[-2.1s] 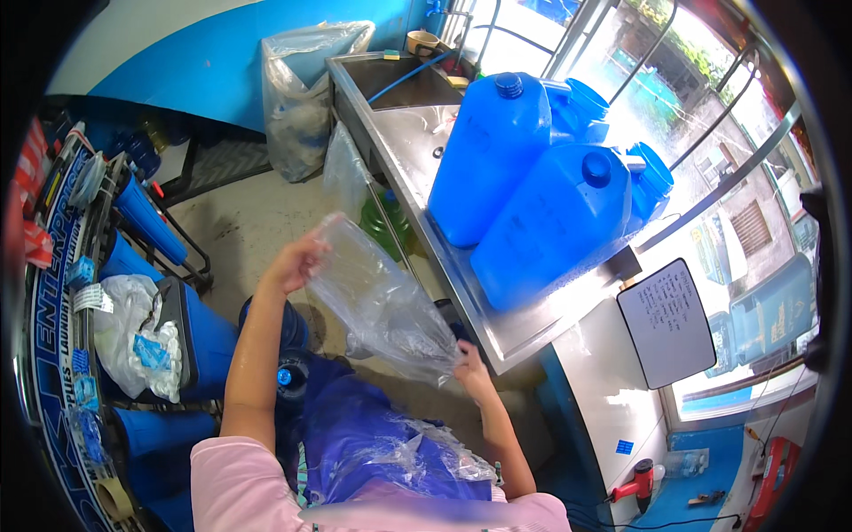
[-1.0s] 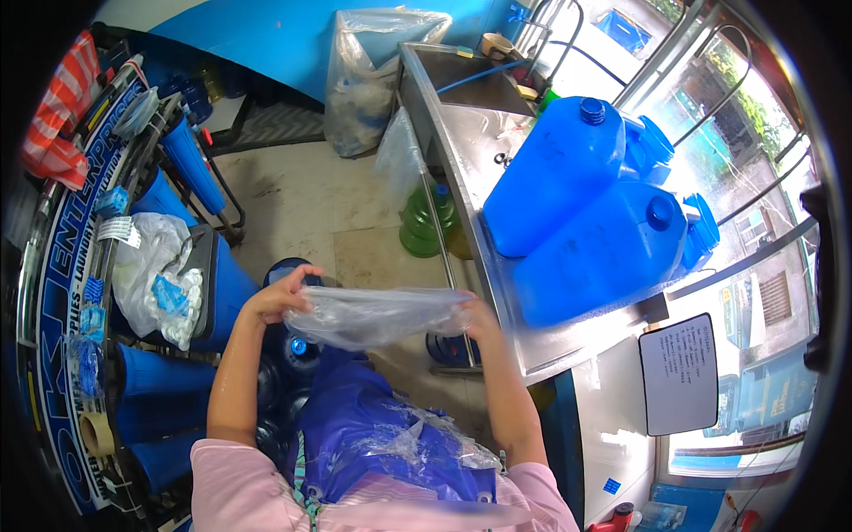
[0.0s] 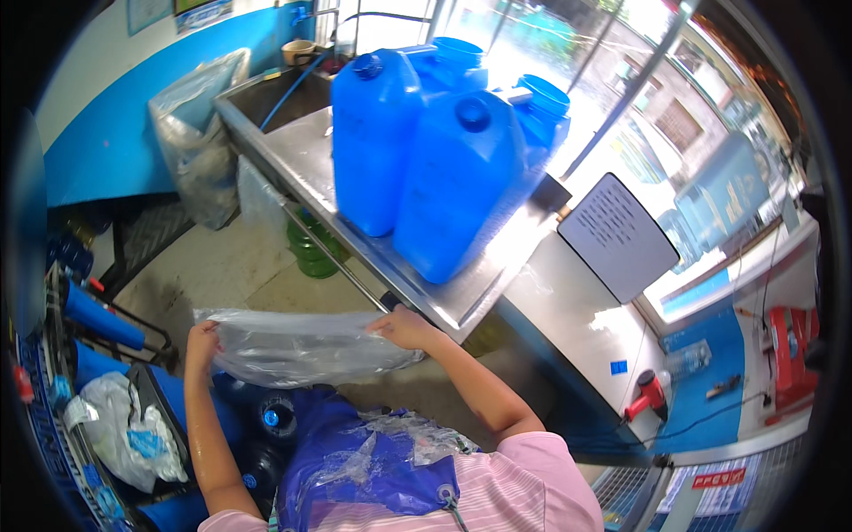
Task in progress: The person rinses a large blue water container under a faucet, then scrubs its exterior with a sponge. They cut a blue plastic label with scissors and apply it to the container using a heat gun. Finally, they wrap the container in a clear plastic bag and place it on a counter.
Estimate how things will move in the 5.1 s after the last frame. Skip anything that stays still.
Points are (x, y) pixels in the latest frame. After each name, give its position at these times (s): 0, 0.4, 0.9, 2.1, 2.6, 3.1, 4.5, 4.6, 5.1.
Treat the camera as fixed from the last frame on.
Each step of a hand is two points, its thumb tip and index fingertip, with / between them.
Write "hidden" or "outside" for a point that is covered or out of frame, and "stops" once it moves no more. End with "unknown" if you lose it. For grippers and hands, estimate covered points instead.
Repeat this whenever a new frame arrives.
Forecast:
clear plastic bag: (306, 347) (371, 351) (383, 338) (391, 308) (422, 296) (428, 301) (527, 215) (558, 226) (588, 240)
large blue water container: (469, 180) (469, 180) (469, 180) (475, 186) (610, 234) (568, 295) (542, 330) (544, 326) (557, 303)
left hand: (218, 339)/(221, 317) (284, 343)/(311, 320) (301, 289)/(310, 280) (334, 275)/(365, 254) (413, 248)/(446, 226) (430, 241)/(437, 226) (627, 310)/(646, 305) (616, 315)/(651, 303) (484, 236)/(492, 229)
right hand: (379, 333)/(373, 320) (445, 341)/(464, 319) (455, 374)/(459, 346) (523, 80)/(537, 97) (679, 212)/(692, 195) (610, 405)/(604, 394) (568, 404)/(579, 401) (564, 403)/(578, 398) (551, 389)/(555, 389)

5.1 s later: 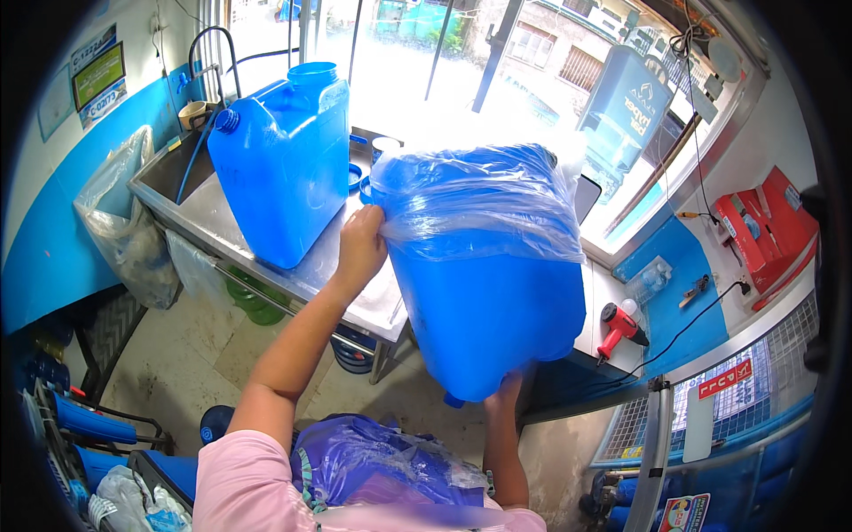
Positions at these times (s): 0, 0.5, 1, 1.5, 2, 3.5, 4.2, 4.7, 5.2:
clear plastic bag: (477, 202) (466, 209) (472, 199) (399, 253) (371, 215) (479, 328) (347, 247) (332, 241) (332, 241)
large blue water container: (486, 273) (471, 256) (479, 226) (466, 288) (449, 296) (477, 340) (366, 194) (326, 197) (326, 197)
left hand: (376, 235)/(379, 225) (349, 224)/(326, 190) (417, 293)/(371, 243) (467, 187)/(468, 177) (506, 201)/(515, 194) (407, 287)/(428, 285) (360, 270)/(406, 276) (315, 327)/(331, 326) (225, 386)/(253, 384)
right hand: (505, 355)/(509, 354) (496, 344)/(503, 337) (511, 325)/(526, 312) (540, 352)/(544, 352) (497, 372)/(513, 362) (497, 410)/(497, 406) (430, 95)/(430, 114) (386, 83)/(405, 70) (253, 312)/(246, 312)

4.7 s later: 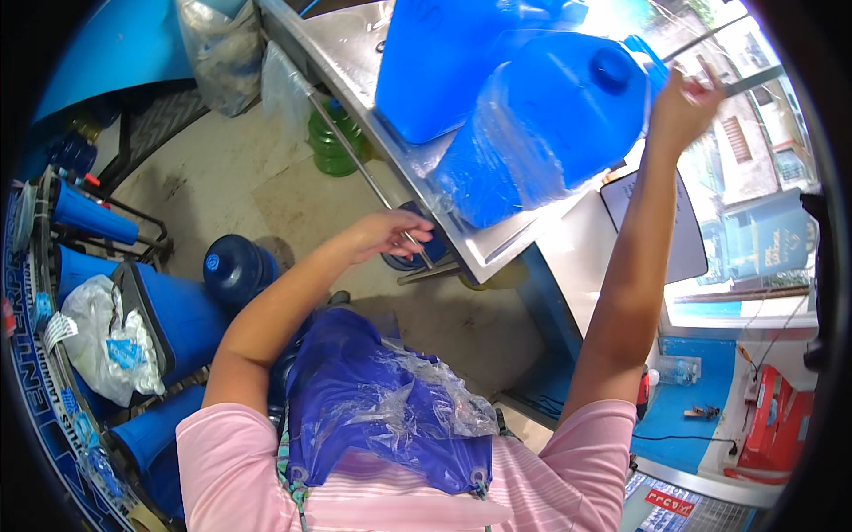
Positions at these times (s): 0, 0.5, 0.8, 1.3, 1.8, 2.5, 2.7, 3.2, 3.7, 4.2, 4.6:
clear plastic bag: hidden hidden hidden hidden hidden (287, 94) (285, 84) (269, 38) (293, 32) (260, 33) (246, 53)
left hand: (409, 221)/(424, 227) (284, 257)/(319, 265) (256, 158)/(273, 186) (236, 106)/(254, 130) (237, 80)/(243, 86) (284, 116)/(287, 116) (286, 103)/(289, 103) (253, 60)/(262, 59) (280, 33)/(286, 38) (244, 6)/outside (207, 44)/(217, 39)
right hand: (666, 61)/(686, 66) (355, 173)/(347, 168) (325, 146)/(318, 138) (313, 134)/(309, 130) (298, 116)/(295, 122) (288, 108)/(290, 118) (292, 105)/(299, 107) (281, 42)/(284, 43) (296, 54)/(301, 55) (313, 53)/(348, 32) (307, 28)/(307, 21)

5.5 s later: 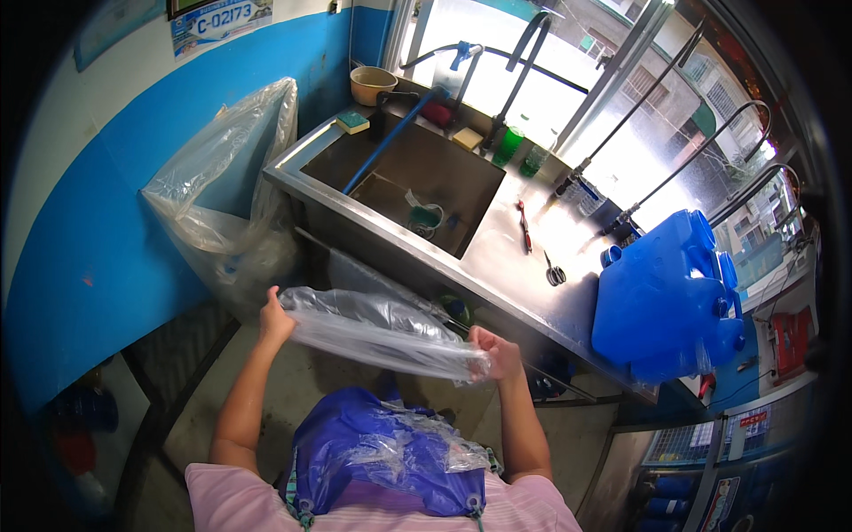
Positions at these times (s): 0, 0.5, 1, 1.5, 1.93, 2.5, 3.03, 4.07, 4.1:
clear plastic bag: (379, 332) (427, 343) (455, 350) (502, 353) (564, 328) (533, 298) (542, 296) (533, 261) (533, 261)
large blue water container: (655, 293) (655, 293) (655, 293) (655, 293) (657, 289) (660, 390) (649, 365) (602, 368) (602, 368)
left hand: (304, 323)/(291, 283) (348, 324)/(361, 323) (429, 290)/(441, 284) (422, 296)/(436, 282) (575, 268)/(592, 269) (568, 247)/(577, 228) (555, 267)/(580, 250) (565, 208)/(575, 198) (560, 206)/(574, 197)
right hand: (492, 344)/(473, 335) (503, 363)/(497, 344) (495, 394)/(504, 379) (569, 400)/(565, 381) (708, 273)/(727, 266) (659, 455)/(675, 444) (626, 472)/(629, 462) (586, 456)/(590, 458) (586, 456)/(591, 459)

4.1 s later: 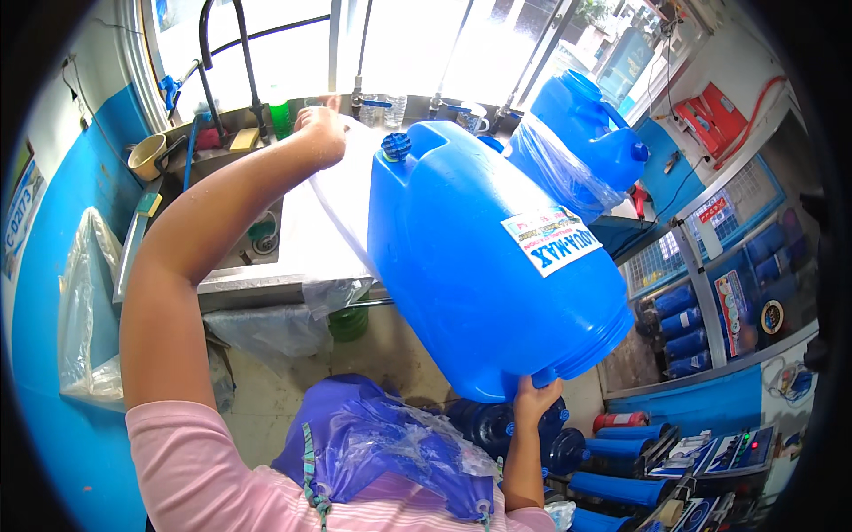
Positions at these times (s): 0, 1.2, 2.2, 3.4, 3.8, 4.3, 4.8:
clear plastic bag: (333, 213) (497, 111) (504, 107) (489, 206) (423, 136) (424, 166) (480, 182)
large blue water container: (490, 259) (515, 195) (504, 144) (494, 215) (480, 157) (487, 124) (501, 139)
left hand: (320, 145)/(338, 123) (374, 163)/(372, 152) (441, 212)/(369, 173) (394, 159)/(414, 154) (374, 240)/(382, 222) (410, 69)/(408, 57) (455, 116)/(434, 104)
right hand: (523, 364)/(532, 362) (531, 304)/(533, 288) (526, 269)/(533, 257) (464, 294)/(458, 285) (551, 233)/(557, 212) (555, 122)/(563, 108) (519, 79)/(517, 67)

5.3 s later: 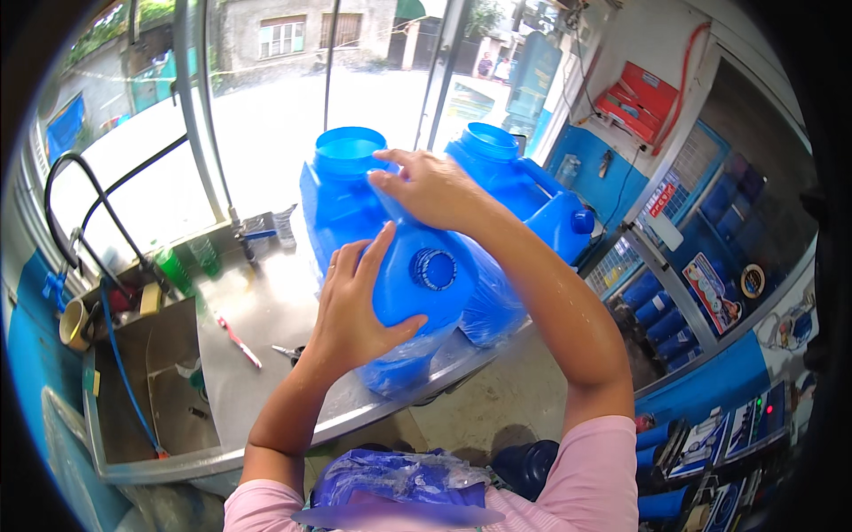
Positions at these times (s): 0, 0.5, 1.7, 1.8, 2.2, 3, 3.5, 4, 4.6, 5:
large blue water container: (513, 219) (513, 227) hidden hidden hidden (490, 246) (490, 246) (489, 224) (464, 230) (456, 230)
left hand: (418, 320)/(390, 225) (511, 366)/(533, 355) (650, 310)/(654, 313) (656, 314)/(660, 317) (682, 329)/(683, 331) (654, 308)/(654, 304) (614, 285)/(615, 272) (573, 231)/(586, 206) (541, 219)/(559, 203) (536, 219)/(552, 206)
right hand: (390, 182)/(396, 153) (545, 235)/(531, 181) (712, 390)/(718, 385) (722, 411)/(726, 406) (737, 436)/(738, 436) (652, 331)/(642, 320) (583, 297)/(569, 290) (419, 192)/(408, 174) (374, 192)/(369, 195) (377, 197)/(372, 200)

